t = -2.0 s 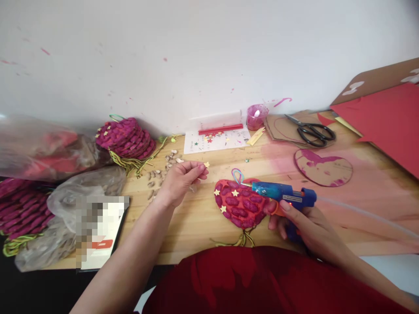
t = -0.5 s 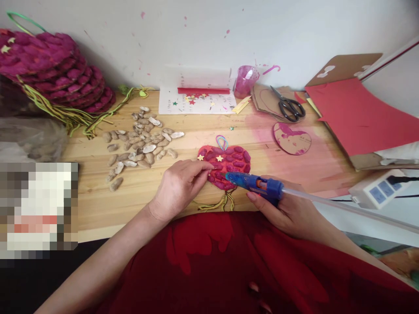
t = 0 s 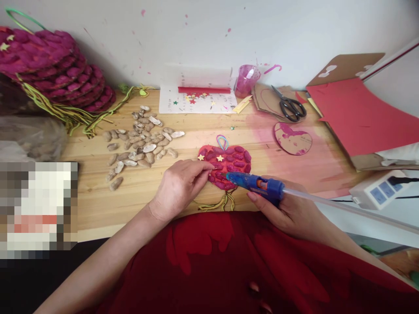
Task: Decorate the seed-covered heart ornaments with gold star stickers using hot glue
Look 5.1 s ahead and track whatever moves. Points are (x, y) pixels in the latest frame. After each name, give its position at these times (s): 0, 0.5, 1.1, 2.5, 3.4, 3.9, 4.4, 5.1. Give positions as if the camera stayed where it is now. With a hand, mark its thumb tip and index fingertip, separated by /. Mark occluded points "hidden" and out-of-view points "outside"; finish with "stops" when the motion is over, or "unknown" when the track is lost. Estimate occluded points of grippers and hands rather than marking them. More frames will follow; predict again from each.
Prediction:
blue hot glue gun: (260, 185) (261, 185) (278, 160) stops
left hand: (209, 172)/(213, 168) (209, 173)/(213, 170) (212, 174)/(217, 171) (209, 186)/(223, 178) (215, 187)/(225, 179) (209, 191)/(222, 180) (208, 189)/(223, 176) (209, 189)/(212, 188)
right hand: (253, 193)/(253, 195) (252, 193)/(263, 203) (271, 164)/(261, 175) (267, 166)/(257, 179) stops

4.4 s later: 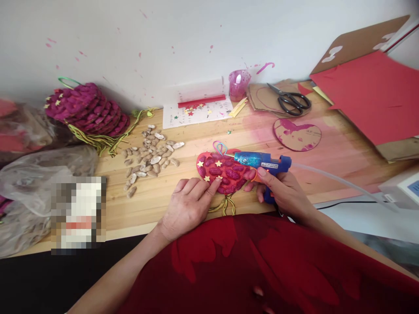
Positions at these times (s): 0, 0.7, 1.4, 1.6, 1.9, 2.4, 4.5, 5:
blue hot glue gun: (263, 162) (266, 162) (275, 160) (279, 158) (275, 160) (280, 162) hidden (276, 162)
magenta seed-covered heart ornament: (223, 172) (223, 172) (223, 172) (223, 172) (222, 170) (224, 170) (66, 94) (65, 96)
gold star sticker: (219, 179) (220, 179) (220, 179) (220, 179) (211, 174) (214, 175) hidden hidden
left hand: (206, 193)/(219, 180) (205, 193)/(208, 192) (200, 188)/(194, 178) (204, 193)/(196, 179) (210, 193)/(204, 179) (223, 190)/(209, 181) (52, 106)/(51, 109) (142, 149)/(144, 159)
right hand: (255, 168)/(250, 181) (258, 167)/(251, 180) (267, 163)/(257, 172) (270, 161)/(261, 168) (267, 163)/(257, 171) (271, 170)/(262, 169) unknown

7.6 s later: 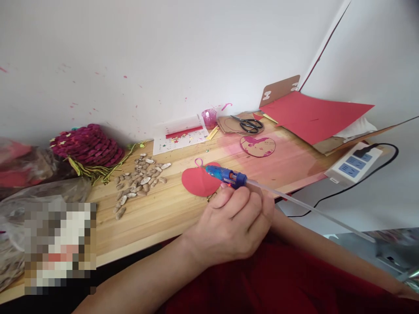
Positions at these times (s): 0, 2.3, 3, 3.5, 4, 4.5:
blue hot glue gun: (227, 177) (234, 174) (239, 176) (237, 175) (242, 175) (235, 174)
left hand: (260, 216)/(270, 199) (223, 189)/(216, 190) (147, 160)/(153, 159) (167, 165)/(172, 165) (173, 166)/(179, 165) (143, 161)/(151, 157)
right hand: (234, 195)/(231, 192) (224, 186)/(222, 191) (229, 182)/(228, 187) (226, 179)/(227, 184) (230, 185)/(234, 186) (222, 179)/(226, 183)

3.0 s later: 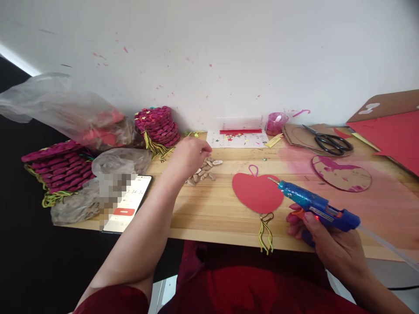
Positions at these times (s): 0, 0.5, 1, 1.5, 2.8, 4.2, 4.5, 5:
left hand: (206, 152)/(210, 153) (219, 162)/(223, 163) (225, 165)/(231, 166) (197, 151)/(205, 149) (201, 150)/(207, 147) (213, 164)/(215, 165) (216, 162)/(215, 163) (195, 172)/(199, 168)

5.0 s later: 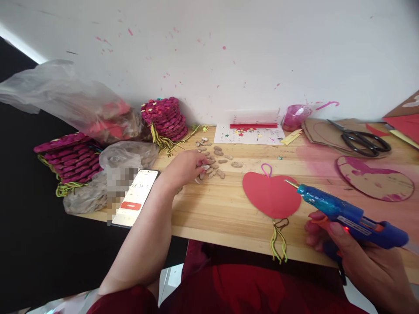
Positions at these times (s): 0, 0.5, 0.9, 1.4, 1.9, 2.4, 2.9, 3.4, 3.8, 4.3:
peanut shell: (205, 167) (209, 174) (213, 181) (219, 189) stops
left hand: (202, 168)/(207, 165) (206, 167)/(209, 169) (220, 197)/(224, 196) (196, 169)/(198, 164) (196, 165)/(202, 163) (196, 168)/(198, 168) (204, 189)/(205, 187) (206, 200)/(209, 200) (206, 199)/(207, 194) (206, 194)/(208, 191)

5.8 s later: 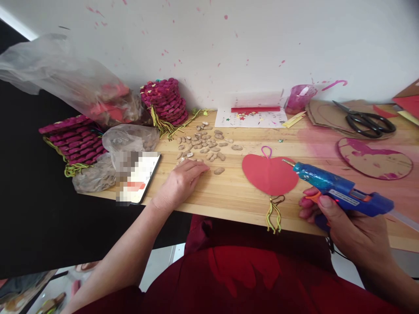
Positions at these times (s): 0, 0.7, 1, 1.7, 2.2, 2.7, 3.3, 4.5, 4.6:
left hand: (202, 173)/(210, 170) (196, 174)/(211, 166) (192, 175)/(211, 165) (191, 172)/(204, 161) (202, 181)/(201, 172) (197, 181)/(204, 178) (185, 181)/(203, 173) (184, 161)/(188, 159) (187, 161)/(191, 161)

